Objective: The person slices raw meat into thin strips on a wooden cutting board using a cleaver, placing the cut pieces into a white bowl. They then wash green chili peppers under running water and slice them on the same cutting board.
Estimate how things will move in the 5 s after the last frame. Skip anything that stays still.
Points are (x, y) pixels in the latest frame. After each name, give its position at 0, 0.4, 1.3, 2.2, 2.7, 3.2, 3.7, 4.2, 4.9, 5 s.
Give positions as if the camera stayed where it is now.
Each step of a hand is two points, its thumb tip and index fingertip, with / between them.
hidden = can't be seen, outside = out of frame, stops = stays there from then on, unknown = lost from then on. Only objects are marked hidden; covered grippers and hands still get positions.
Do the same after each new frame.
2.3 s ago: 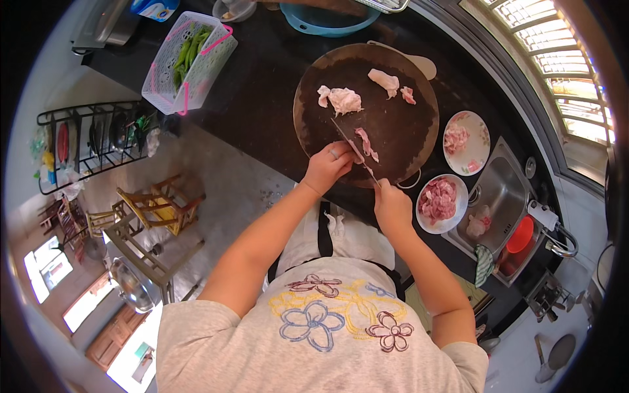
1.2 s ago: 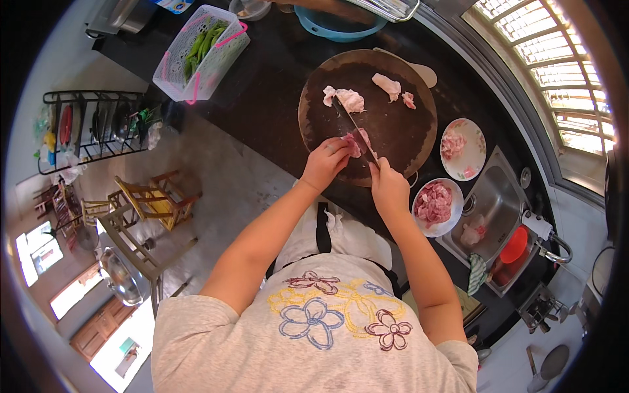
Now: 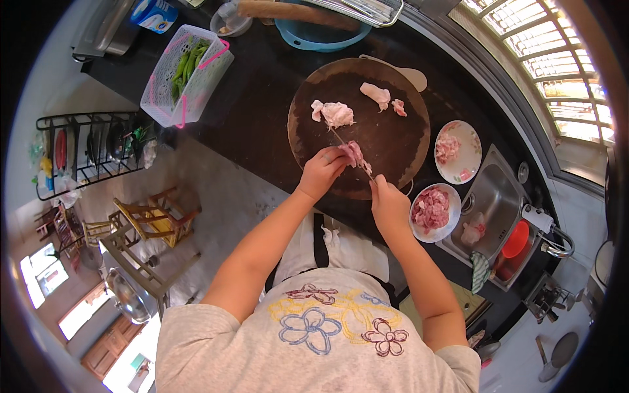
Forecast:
steel cleaver: (352, 154) (337, 144) (340, 148) (334, 128) (346, 154) (351, 159) (354, 147) (350, 156) (333, 140) (342, 148)
right hand: (371, 184)/(379, 185) (365, 179)/(367, 173) (365, 181)/(370, 177) (359, 162)/(363, 157) (368, 187)/(373, 183) (368, 189)/(373, 186) (372, 182)/(380, 185) (367, 189)/(374, 189) (354, 169)/(360, 168) (363, 184)/(370, 180)

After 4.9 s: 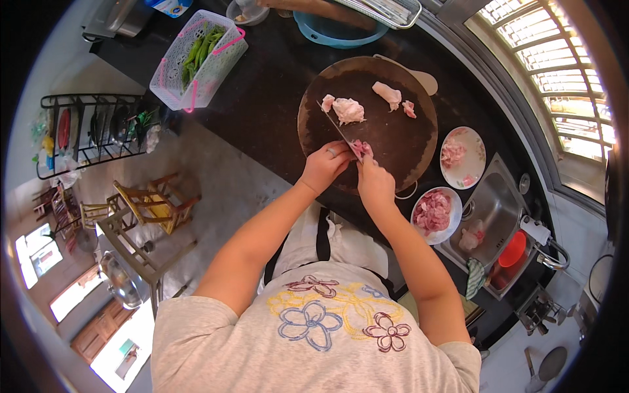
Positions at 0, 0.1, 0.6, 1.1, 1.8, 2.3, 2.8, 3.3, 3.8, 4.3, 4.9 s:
steel cleaver: (342, 136) (350, 145) (362, 138) (349, 144) (332, 119) (343, 126) (350, 137) (365, 146) (354, 149) (348, 151) (359, 132)
left hand: (348, 160)/(352, 155) (347, 161)/(351, 156) (337, 169)/(344, 162) (347, 167)/(356, 157) (347, 160)/(353, 152) (347, 165)/(352, 158) (347, 164)/(353, 157) (347, 167)/(352, 160) (347, 168)/(352, 160) stops
right hand: (361, 166)/(367, 165) (368, 182)/(375, 179) (377, 173)/(383, 172) (376, 176)/(381, 173) (359, 156)/(363, 144) (362, 158)/(366, 153) (370, 170)/(377, 169) (383, 181)/(390, 185) (374, 184)/(379, 179) (373, 186)/(376, 177) (375, 167)/(382, 169)

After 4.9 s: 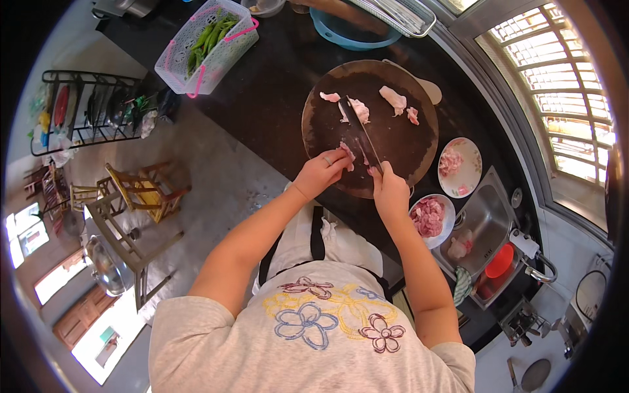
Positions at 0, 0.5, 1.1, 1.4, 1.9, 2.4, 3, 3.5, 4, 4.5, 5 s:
steel cleaver: (361, 134) (353, 154) (340, 140) (349, 152) (356, 128) (356, 155) (347, 144) (345, 141) (348, 143) (335, 126) (341, 131)
lean red meat: (349, 156) (361, 161) (360, 158) (361, 161) (350, 154) (361, 156) (360, 153) (360, 153) (363, 153) (359, 147) (362, 148)
right hand: (374, 169)/(380, 171) (369, 189)/(375, 189) (360, 176)/(365, 175) (364, 182)/(370, 181) (371, 165)/(378, 168) (372, 187)/(379, 184) (364, 180)/(372, 180) (363, 176)/(371, 173) (367, 176)/(375, 177) (357, 164)/(363, 162) (361, 166)/(368, 162)

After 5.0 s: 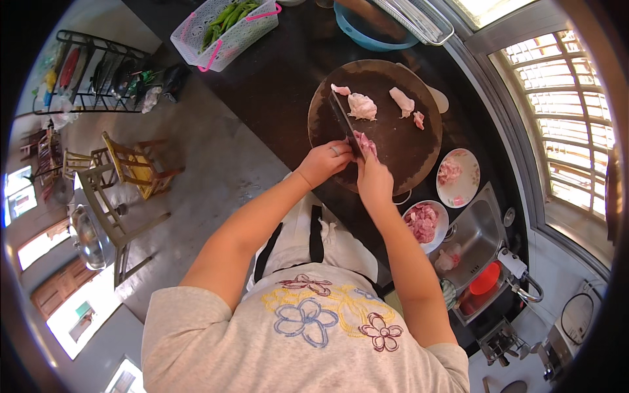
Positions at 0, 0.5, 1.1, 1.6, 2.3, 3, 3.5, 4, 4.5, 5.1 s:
steel cleaver: (346, 126) (351, 138) (349, 143) (365, 140) (404, 171) (372, 169) (425, 240) (417, 215) (435, 249) (419, 217)
lean red meat: (365, 145) (367, 150) (366, 153) (367, 153) (368, 153) (363, 158) (427, 222) stops
left hand: (344, 162)/(352, 157) (340, 160)/(350, 158) (338, 161)/(345, 158) (337, 160)/(344, 156) (357, 149)/(362, 134) (357, 171)/(374, 150) (415, 231)/(434, 226) (371, 175)/(379, 165) (416, 222)/(422, 222) (347, 98)/(352, 88)
right hand: (362, 163)/(369, 160) (365, 174)/(371, 175) (360, 176)/(367, 177) (369, 171)/(373, 171) (389, 204)/(389, 208) (354, 197)/(350, 198) (401, 254)/(396, 254) (402, 248)/(400, 250) (411, 269)/(406, 269) (401, 246)/(397, 247)

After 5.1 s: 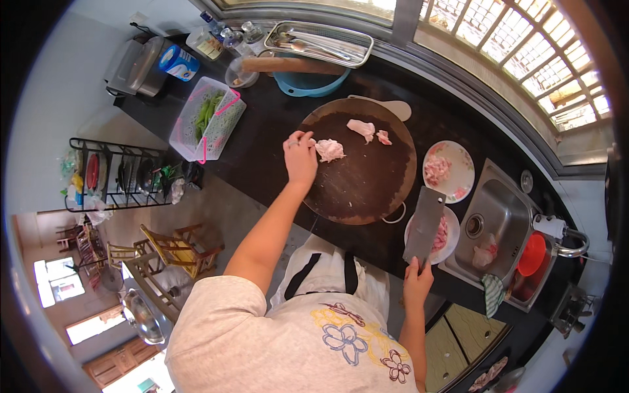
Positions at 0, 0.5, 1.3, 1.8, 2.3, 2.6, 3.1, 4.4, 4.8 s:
steel cleaver: (425, 225) (407, 211) (438, 232) (370, 187) (361, 189) (372, 186) (357, 185) (353, 171) (354, 190)
large pale chunk of pork fat: (329, 149) (354, 142) (324, 145) (337, 164) (337, 178) (347, 172) (350, 173) (346, 179) (346, 180)
left hand: (317, 146)/(317, 137) (347, 139)/(355, 132) (359, 140)/(363, 133) (332, 180)/(337, 175) (337, 191)/(335, 179) (349, 185)/(348, 176) (349, 185)/(351, 178) (344, 191)/(345, 185) (345, 194)/(346, 188)
right hand: (415, 258)/(413, 260) (395, 245)/(392, 249) (420, 261)/(415, 264) (376, 221)/(380, 225) (372, 222)/(377, 225) (376, 219)/(381, 223) (367, 215)/(372, 218) (365, 202)/(373, 207) (365, 218)/(372, 221)

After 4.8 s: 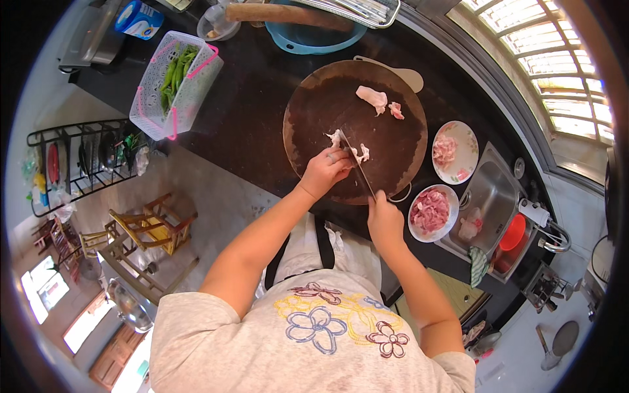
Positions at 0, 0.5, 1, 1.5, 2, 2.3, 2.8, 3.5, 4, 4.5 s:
steel cleaver: (358, 165) (361, 173) (363, 165) (352, 150) (340, 128) (361, 166) (363, 141) (359, 155) (347, 138) (360, 131)
left hand: (347, 168)/(350, 164) (346, 169)/(350, 163) (341, 167)/(345, 162) (336, 161)/(339, 150) (341, 167)/(348, 157) (338, 165)/(342, 154) (329, 166)/(328, 149) (348, 159)/(350, 153) (346, 162)/(349, 153) (336, 161)/(335, 149)
right hand: (370, 197)/(376, 200) (372, 202)/(378, 204) (375, 197)/(381, 202) (366, 186)/(374, 191) (359, 169)/(366, 171) (376, 196)/(384, 199) (375, 175)/(382, 179) (373, 187)/(381, 193) (365, 173)/(374, 176) (372, 165)/(380, 169)

